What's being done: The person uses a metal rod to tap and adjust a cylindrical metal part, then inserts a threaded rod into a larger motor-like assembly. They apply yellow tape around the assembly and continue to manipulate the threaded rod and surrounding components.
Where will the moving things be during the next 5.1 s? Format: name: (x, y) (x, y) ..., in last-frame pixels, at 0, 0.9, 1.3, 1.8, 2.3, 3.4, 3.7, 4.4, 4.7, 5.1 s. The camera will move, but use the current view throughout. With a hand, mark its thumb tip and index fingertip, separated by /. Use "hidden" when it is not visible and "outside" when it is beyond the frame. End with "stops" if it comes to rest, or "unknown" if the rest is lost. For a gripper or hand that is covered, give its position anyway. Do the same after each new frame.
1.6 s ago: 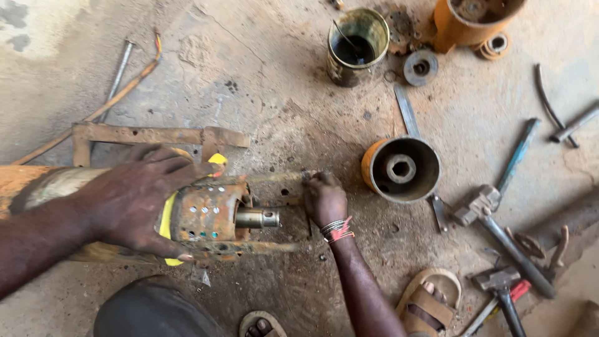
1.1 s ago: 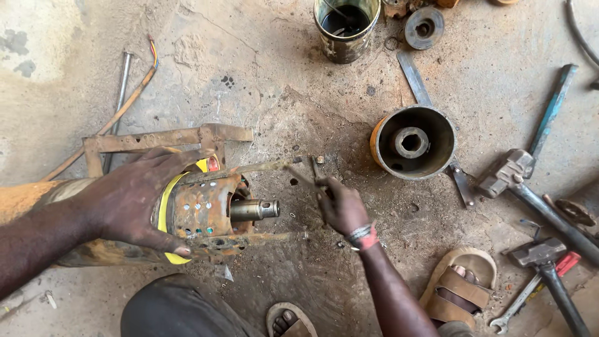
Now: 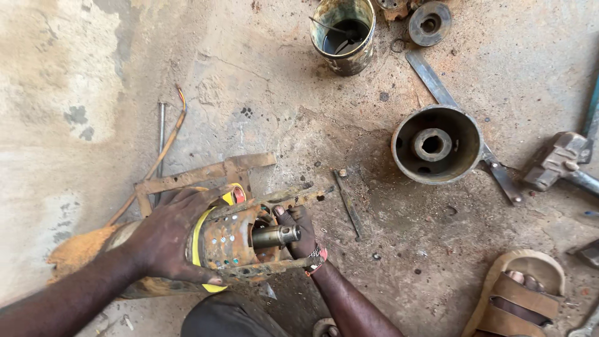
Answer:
yellow tape roll: (234, 195) (225, 189) (228, 190) (227, 190) (220, 190) (212, 197) (209, 195) (208, 196) (215, 193) (220, 190)
flat metal strap with threaded end: (301, 199) (301, 206) (300, 208) (300, 205) (306, 209) (302, 212) (299, 212) (294, 217) stops
right hand: (274, 210)/(274, 222) (282, 213)/(273, 215) (279, 209)/(264, 226) (292, 238)/(277, 227) (308, 242)/(285, 239) (272, 235)/(264, 217) (264, 231)/(254, 193) (261, 223)/(259, 209) (257, 232)/(245, 200) (277, 230)/(268, 213)

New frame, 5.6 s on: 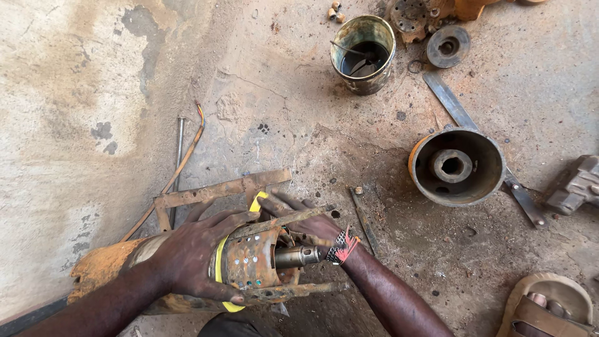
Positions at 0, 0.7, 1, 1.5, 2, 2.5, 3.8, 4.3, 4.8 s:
flat metal strap with threaded end: (309, 239) (311, 239) (313, 233) (314, 229) (324, 224) (338, 213) stops
left hand: (240, 304)/(246, 215) (240, 302)/(250, 217) (237, 305)/(246, 218) (239, 297)/(244, 213) (244, 294)/(249, 210) (265, 213)/(274, 189) (269, 214)/(268, 200) (266, 209)/(273, 193) (266, 210)/(265, 206)
right hand: (271, 236)/(261, 201) (275, 219)/(268, 206) (290, 246)/(286, 230) (306, 236)/(287, 232) (303, 226)/(286, 221) (320, 217)/(311, 217) (315, 225)/(303, 223) (316, 215)/(309, 207) (314, 210)/(308, 223)

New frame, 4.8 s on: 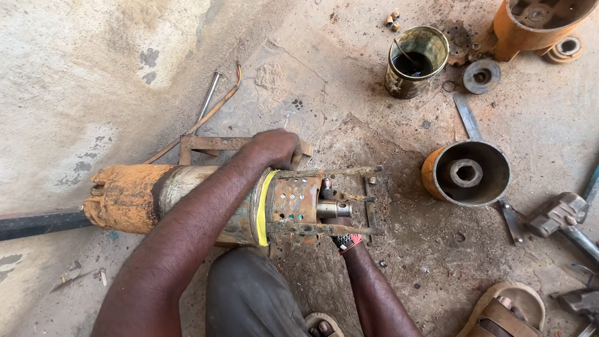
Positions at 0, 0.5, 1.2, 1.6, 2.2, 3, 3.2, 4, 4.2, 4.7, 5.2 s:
flat metal strap with threaded end: (349, 198) (346, 190) (368, 187) (379, 177) hidden hidden hidden hidden hidden hidden hidden
thin dark metal rod: (369, 210) (369, 210) (369, 210) (369, 210) (369, 210) (369, 210) (369, 210) (369, 210) (369, 210) (359, 223) (325, 272)
left hand: (290, 172)/(290, 168) (257, 212)/(251, 215) (309, 214)/(297, 209) (305, 212)/(294, 208) (306, 226)/(299, 223) (314, 240)/(306, 232) (317, 243)/(305, 233) (353, 249)/(338, 237) (389, 226)/(368, 218) (351, 238)/(346, 230) (279, 259)/(276, 252)
right hand: (327, 187)/(316, 198) (316, 187)/(311, 200) (333, 197)/(330, 201) (334, 190)/(333, 186) (334, 194)/(335, 166) (328, 161)/(312, 171) (324, 163)/(306, 179) (330, 157)/(310, 169) (332, 158)/(315, 171) (325, 158)/(307, 170) (317, 159)/(299, 166)

